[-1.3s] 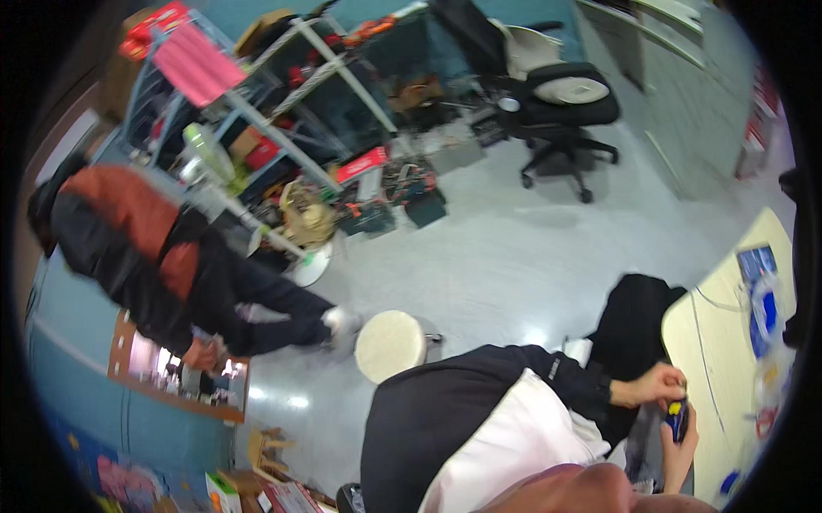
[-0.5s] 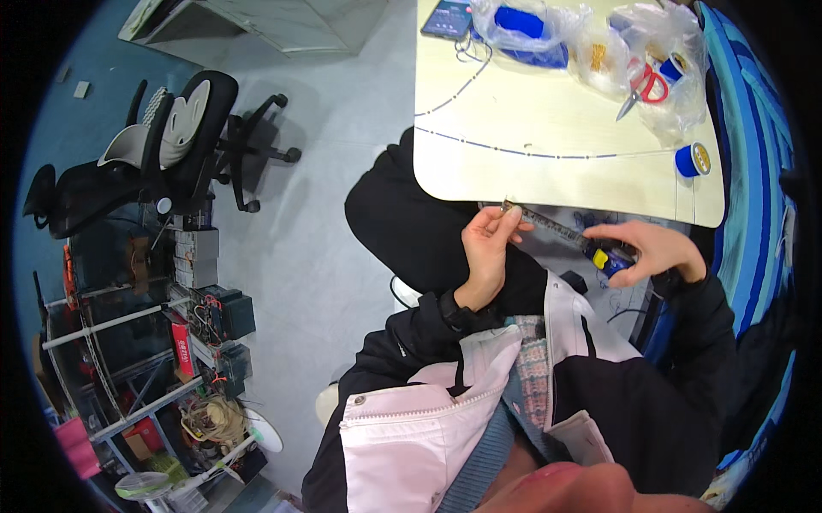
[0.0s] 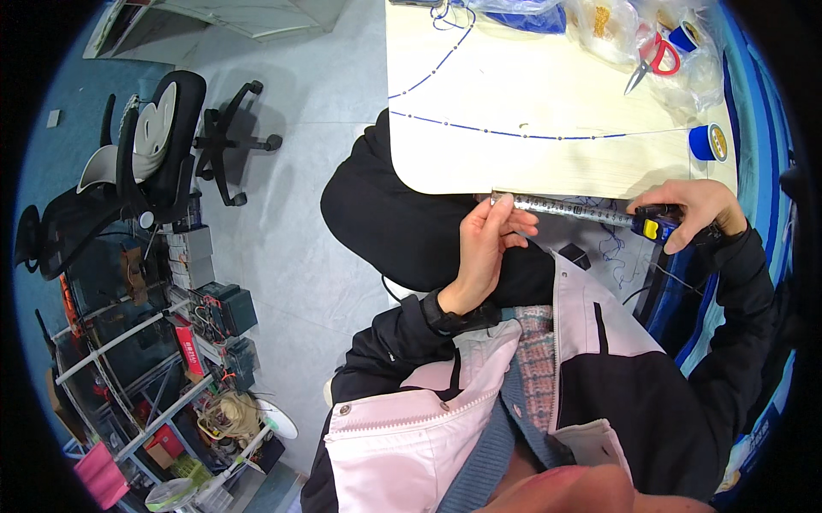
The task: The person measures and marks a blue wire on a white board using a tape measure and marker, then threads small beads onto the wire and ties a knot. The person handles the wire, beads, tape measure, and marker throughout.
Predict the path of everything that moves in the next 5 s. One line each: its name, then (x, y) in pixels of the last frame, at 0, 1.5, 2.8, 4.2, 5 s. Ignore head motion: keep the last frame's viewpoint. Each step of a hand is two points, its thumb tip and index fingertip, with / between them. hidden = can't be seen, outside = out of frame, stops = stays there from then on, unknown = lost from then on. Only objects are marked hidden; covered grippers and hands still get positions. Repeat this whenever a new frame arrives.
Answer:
blue and yellow tape measure: (656, 226) (655, 196) (657, 189) (571, 180) (564, 212)
black marker pen: hidden hidden (675, 170) (600, 160) (585, 100)
black marker cap: hidden hidden (666, 156) (589, 145) (570, 93)
left hand: (505, 197)/(517, 209) (521, 174)/(546, 204) (513, 166)/(537, 191) (519, 160)/(542, 189) (520, 176)/(534, 187)
right hand: (668, 257)/(633, 221) (655, 217)/(646, 187) (662, 184)/(654, 172) (579, 176)/(581, 169) (579, 102)/(582, 99)

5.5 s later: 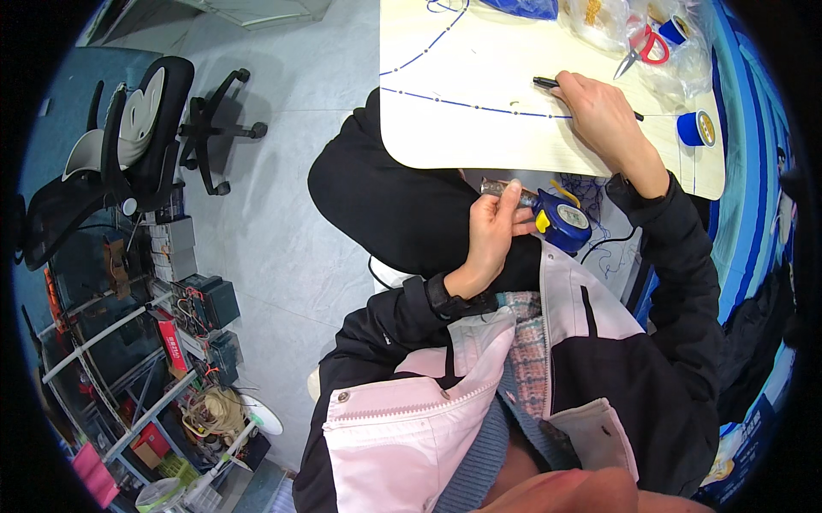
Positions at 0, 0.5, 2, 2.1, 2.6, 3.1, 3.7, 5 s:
blue and yellow tape measure: (561, 222) (561, 219) (573, 203) (568, 161) (567, 118) (564, 84) stops
black marker pen: (581, 96) (580, 87) (575, 69) (591, 89) (581, 106) (570, 125) hidden (582, 181)
black marker cap: (546, 82) (546, 75) (554, 46) (566, 51) hidden hidden hidden (493, 79)
left hand: (512, 184)/(528, 196) (511, 182)/(527, 195) (518, 151)/(530, 173) (505, 117)/(519, 126) (523, 99)/(529, 93) (545, 163)/(539, 120) (499, 239)/(473, 237) (499, 192)/(503, 162)
right hand: (558, 89)/(566, 86) (560, 84)/(565, 78) (564, 61)/(559, 71) (589, 58)/(567, 78) (558, 147)/(564, 90) (576, 146)/(569, 119) (623, 234)/(616, 231) (543, 162)/(547, 160)

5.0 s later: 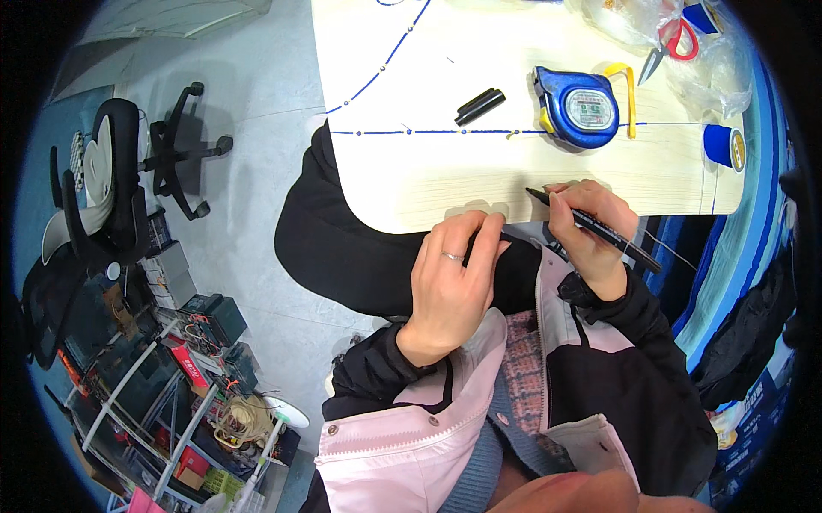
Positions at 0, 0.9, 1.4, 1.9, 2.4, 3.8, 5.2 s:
blue and yellow tape measure: (578, 109) (578, 109) (572, 105) (570, 275) (654, 245) (637, 229) (629, 230)
black marker pen: (593, 228) (629, 213) (613, 115) (617, 266) (680, 236) (646, 231) (641, 238)
left hand: (494, 241)/(499, 212) (520, 273)/(534, 215) (539, 287)/(504, 293) (546, 264)/(535, 224) (533, 234)/(520, 220) (539, 209)/(520, 187) (539, 254)/(551, 217)
right hand: (547, 201)/(552, 199) (604, 188)/(607, 183) (554, 147)/(596, 100) (550, 314)/(598, 263) (638, 279)/(665, 226) (645, 252)/(611, 205) (642, 255)/(609, 208)

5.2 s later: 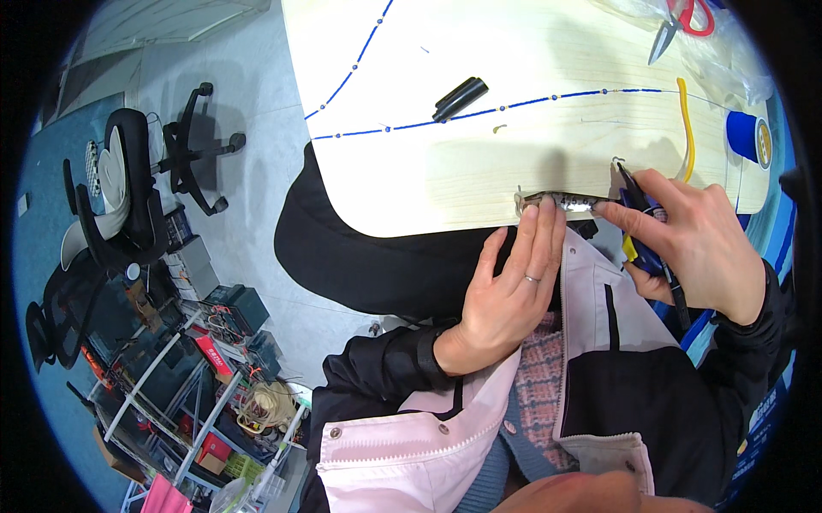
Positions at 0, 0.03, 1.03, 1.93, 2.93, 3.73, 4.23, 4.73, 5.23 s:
blue and yellow tape measure: (640, 233) (640, 233) (662, 235) (675, 233) (652, 200) (637, 193) (636, 191) stops
black marker pen: (655, 241) (655, 241) (675, 240) (692, 238) (670, 243) (643, 261) (654, 265) (637, 241) (630, 238)
right hand: (656, 260)/(619, 206) (654, 259)/(621, 207) (659, 255)/(645, 209) (671, 251)/(657, 206) (660, 238)/(656, 213) (619, 233)/(634, 209) (617, 240)/(627, 210) (615, 235)/(620, 203) (608, 235)/(613, 203)

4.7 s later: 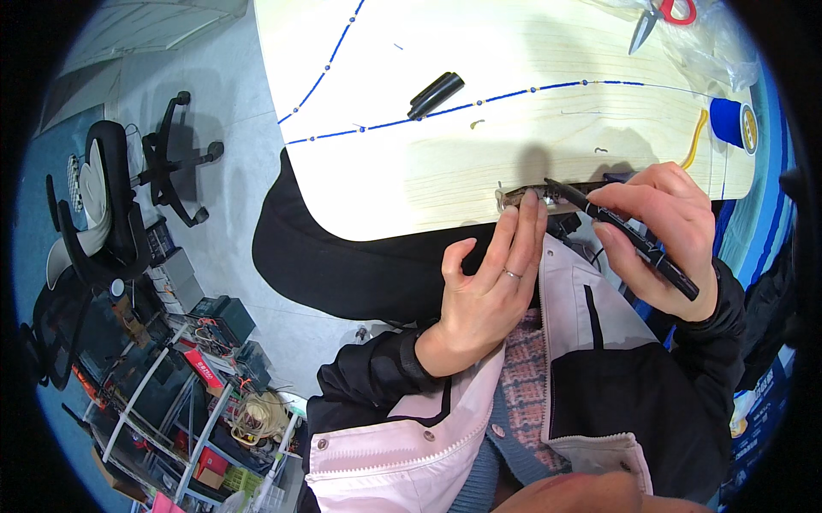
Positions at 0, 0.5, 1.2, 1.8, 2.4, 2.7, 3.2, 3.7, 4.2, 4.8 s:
blue and yellow tape measure: (616, 181) (616, 181) (616, 180) (605, 195) (631, 201) (666, 197) (707, 193) (719, 186) (712, 189) (704, 188)
black marker pen: (623, 236) (615, 233) (613, 231) (628, 192) (667, 168) (700, 172) (734, 174) (732, 175) (720, 173) (713, 190)
left hand: (515, 252)/(529, 213) (516, 253)/(530, 213) (516, 253)/(529, 213) (515, 251)/(530, 212) (513, 249)/(529, 210) (512, 250)/(525, 212) (501, 248)/(514, 209) stops
right hand: (599, 231)/(603, 198) (591, 231)/(596, 197) (588, 233)/(595, 197) (603, 221)/(599, 182) (642, 217)/(646, 189) (669, 208)/(674, 183) (707, 205)/(714, 181) (719, 200)/(716, 180) (699, 187)/(706, 169) (708, 181)/(704, 160)

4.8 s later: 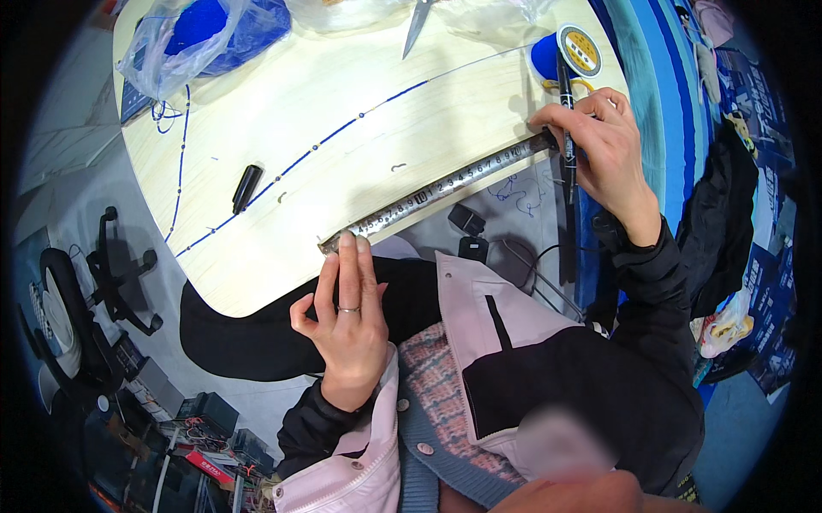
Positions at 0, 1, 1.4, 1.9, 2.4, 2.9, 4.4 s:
black marker pen: (568, 135) (577, 134) (588, 144) stops
right hand: (561, 129)/(541, 111) (570, 130)/(557, 107) (576, 137)/(564, 123) (573, 135)/(562, 130) (573, 133)/(565, 126) (570, 133)/(562, 126) (561, 133)/(557, 128)

